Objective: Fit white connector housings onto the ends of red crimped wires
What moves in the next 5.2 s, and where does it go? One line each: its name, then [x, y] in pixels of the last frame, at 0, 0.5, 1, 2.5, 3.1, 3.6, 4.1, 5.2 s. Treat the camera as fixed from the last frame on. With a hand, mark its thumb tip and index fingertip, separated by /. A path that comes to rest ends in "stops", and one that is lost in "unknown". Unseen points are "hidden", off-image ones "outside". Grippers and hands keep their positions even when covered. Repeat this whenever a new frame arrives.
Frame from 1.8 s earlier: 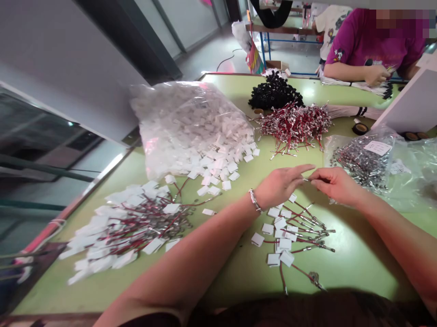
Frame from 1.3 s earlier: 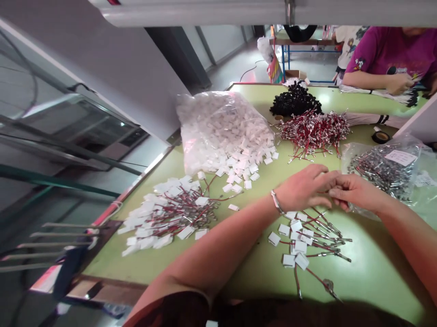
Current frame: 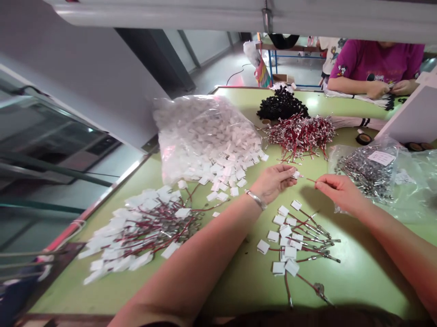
red crimped wire: [309, 179] [311, 180] [311, 190] [308, 215] stops
white connector housing: [296, 174] [300, 177] [306, 190] [293, 207] stops
red crimped wire: hidden hidden hidden hidden hidden [288, 166] [295, 164] [306, 184]
small metal terminal: hidden hidden hidden hidden hidden [329, 176] [322, 179] [312, 184]
left hand: [296, 170]/[296, 171] [299, 173]/[297, 176] [310, 188]/[307, 190] [271, 170]/[273, 168] [269, 160]/[272, 160] [292, 174]/[286, 177] [292, 178]/[296, 181] [304, 186]/[305, 188]
right hand: [317, 184]/[319, 192] [318, 184]/[317, 193] [312, 191]/[316, 201] [343, 174]/[341, 175] [339, 171]/[336, 174] [332, 177]/[329, 180] [326, 179]/[322, 182] [314, 186]/[313, 191]

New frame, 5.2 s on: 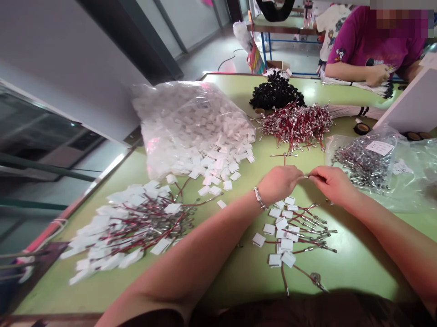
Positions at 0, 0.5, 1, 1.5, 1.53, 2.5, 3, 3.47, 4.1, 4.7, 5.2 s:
red crimped wire: [302, 176] [304, 177] [294, 177] [309, 170] [309, 171] [304, 185] [307, 202] stops
white connector housing: hidden [286, 160] [277, 160] [293, 170] [294, 171] [298, 188] [292, 201] stops
red crimped wire: [285, 160] [285, 160] [285, 160] [285, 160] [285, 160] [285, 160] [284, 167] [295, 174] [299, 170] [303, 176] [309, 179]
small metal terminal: [308, 176] [320, 176] hidden hidden hidden hidden [322, 202] [322, 202] [322, 202] hidden hidden
small metal terminal: hidden hidden hidden hidden hidden hidden hidden hidden [314, 167] [309, 176] [313, 180]
left hand: [300, 178]/[302, 181] [290, 163]/[292, 165] [284, 161]/[282, 158] [299, 173]/[296, 167] [299, 174]/[297, 168] [301, 182]/[298, 184] [281, 166]/[289, 167] [295, 173]/[294, 176] [302, 171]/[303, 178] [303, 178]/[302, 186] [307, 177]/[297, 174]
right hand: [310, 178]/[310, 183] [319, 175]/[319, 179] [304, 174]/[303, 177] [312, 171]/[308, 174] [312, 171]/[308, 174] [307, 186]/[309, 191] [333, 164]/[333, 168] [343, 165]/[340, 168] [318, 169]/[314, 169] [311, 178]/[312, 183] [311, 176]/[316, 183]

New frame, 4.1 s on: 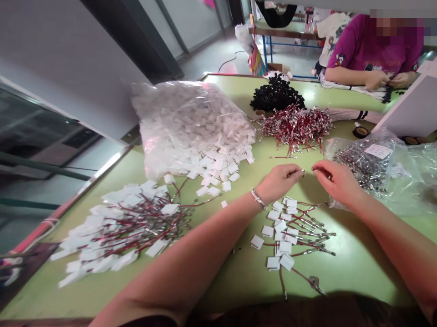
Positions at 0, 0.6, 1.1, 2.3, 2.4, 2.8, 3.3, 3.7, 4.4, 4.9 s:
red crimped wire: [298, 172] [303, 178] [309, 182] [309, 167] [309, 170] [310, 171] [310, 174] [311, 178] stops
white connector housing: hidden hidden hidden [297, 165] [296, 166] [296, 167] [299, 172] [301, 177] [301, 177] [305, 179]
small metal terminal: [313, 169] [308, 178] [312, 182] hidden hidden hidden hidden hidden hidden hidden
left hand: [302, 173]/[303, 180] [303, 180]/[301, 188] [306, 179]/[296, 176] [299, 168]/[297, 160] [299, 169]/[298, 161] [299, 171]/[296, 165] [300, 173]/[297, 170] [306, 180]/[302, 176] [303, 179]/[299, 173] [308, 182]/[304, 177]
right hand: [318, 172]/[313, 172] [310, 181]/[311, 185] [311, 178]/[316, 186] [319, 173]/[312, 177] [318, 173]/[312, 179] [319, 174]/[316, 181] [317, 177]/[311, 178] [317, 178]/[315, 185] [317, 179]/[315, 187] [315, 181]/[315, 189]

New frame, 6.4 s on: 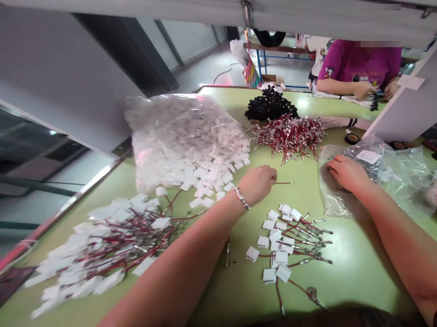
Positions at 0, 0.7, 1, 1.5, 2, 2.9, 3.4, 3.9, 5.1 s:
red crimped wire: [284, 183] [287, 181] [305, 188] [296, 195] [298, 181] [302, 190] [303, 178] [305, 174] [305, 178]
small metal terminal: hidden [330, 162] [325, 163] [318, 165] [304, 178] [304, 189] hidden hidden hidden
left hand: [273, 180]/[275, 185] [274, 184]/[283, 186] [291, 186]/[300, 182] [296, 192]/[294, 196] [298, 183]/[298, 191] [299, 191]/[296, 191] [231, 159]/[234, 161] [243, 165]/[250, 165] [285, 178]/[287, 171]
right hand: [331, 170]/[327, 169] [334, 166]/[332, 165] [331, 167]/[328, 167] [321, 173]/[314, 171] [307, 179]/[304, 181] [307, 188]/[309, 195] [311, 177]/[311, 176] [309, 178]/[307, 180] [310, 180]/[308, 186]

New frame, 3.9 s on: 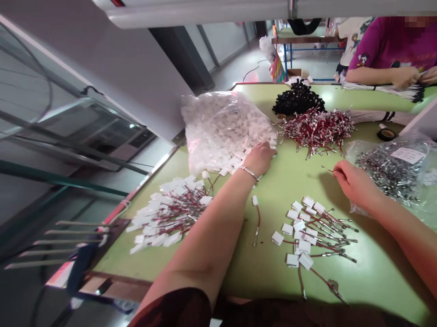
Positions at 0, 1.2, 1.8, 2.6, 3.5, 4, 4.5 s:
red crimped wire: [330, 170] [331, 174] [330, 187] hidden [324, 206] stops
white connector housing: hidden [309, 169] [323, 188] [315, 201] [313, 192] stops
white connector housing: hidden hidden hidden [266, 167] [291, 169] [288, 167] [287, 166]
left hand: [270, 157]/[276, 157] [311, 172]/[312, 165] [324, 192]/[325, 186] [262, 167]/[267, 165] [289, 170]/[291, 167] stops
right hand: [335, 174]/[332, 176] [336, 175]/[334, 182] [334, 186]/[335, 194] [322, 198]/[325, 207] [334, 159]/[335, 159] [313, 148]/[311, 139] [323, 149]/[320, 143]

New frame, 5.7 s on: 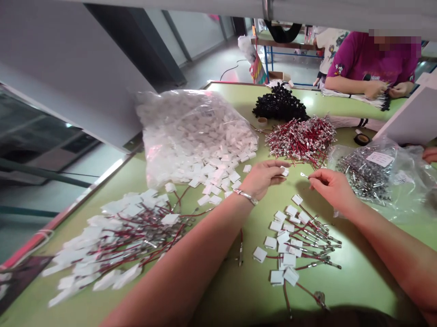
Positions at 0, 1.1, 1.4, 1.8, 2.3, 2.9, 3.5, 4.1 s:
white connector housing: [285, 172] [299, 179] [297, 186] [296, 184] hidden hidden hidden hidden
red crimped wire: [307, 176] [308, 180] [306, 185] [303, 185] [300, 186] [297, 163] [303, 178] [311, 188]
small metal terminal: hidden hidden hidden hidden hidden hidden [308, 176] [318, 185]
left hand: [286, 171]/[290, 167] [298, 180]/[297, 176] [299, 188]/[300, 185] [301, 188]/[302, 188] [292, 184]/[292, 186] [288, 174]/[294, 173] [302, 182]/[300, 192] [310, 194]/[304, 197]
right hand: [311, 181]/[309, 184] [311, 182]/[308, 186] [307, 187]/[307, 193] [304, 187]/[304, 194] [337, 168]/[341, 170] [331, 169]/[328, 171] [310, 179]/[307, 182] [315, 176]/[319, 185]

